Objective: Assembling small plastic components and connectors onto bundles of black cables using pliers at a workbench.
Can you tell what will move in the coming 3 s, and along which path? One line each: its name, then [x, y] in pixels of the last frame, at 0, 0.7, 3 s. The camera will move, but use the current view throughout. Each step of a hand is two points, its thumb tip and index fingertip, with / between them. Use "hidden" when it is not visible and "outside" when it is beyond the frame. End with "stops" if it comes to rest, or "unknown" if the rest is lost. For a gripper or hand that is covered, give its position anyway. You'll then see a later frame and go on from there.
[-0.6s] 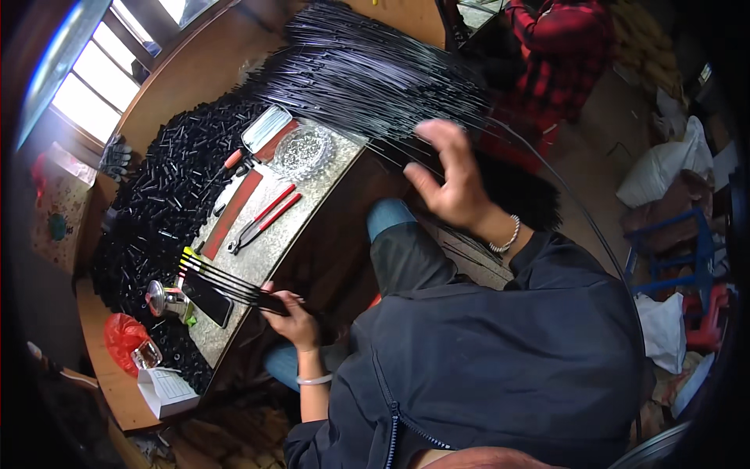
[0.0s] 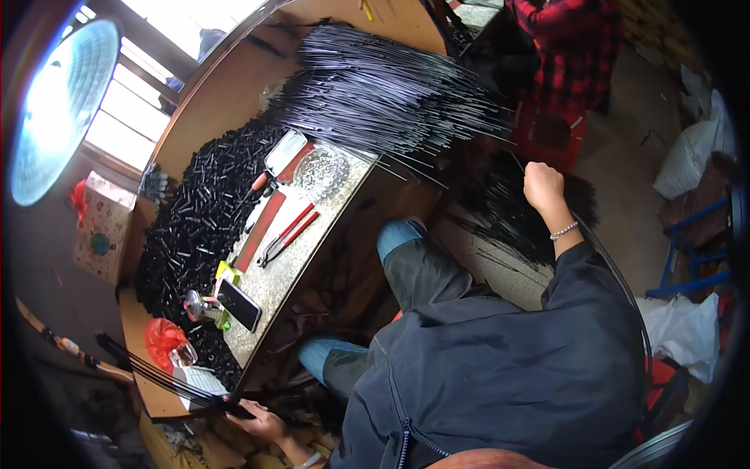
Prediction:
left hand: [241, 399]/[225, 397] [352, 417]/[339, 419] [176, 355]/[167, 356]
right hand: [532, 174]/[533, 177] [450, 171]/[449, 153] [210, 337]/[195, 321]

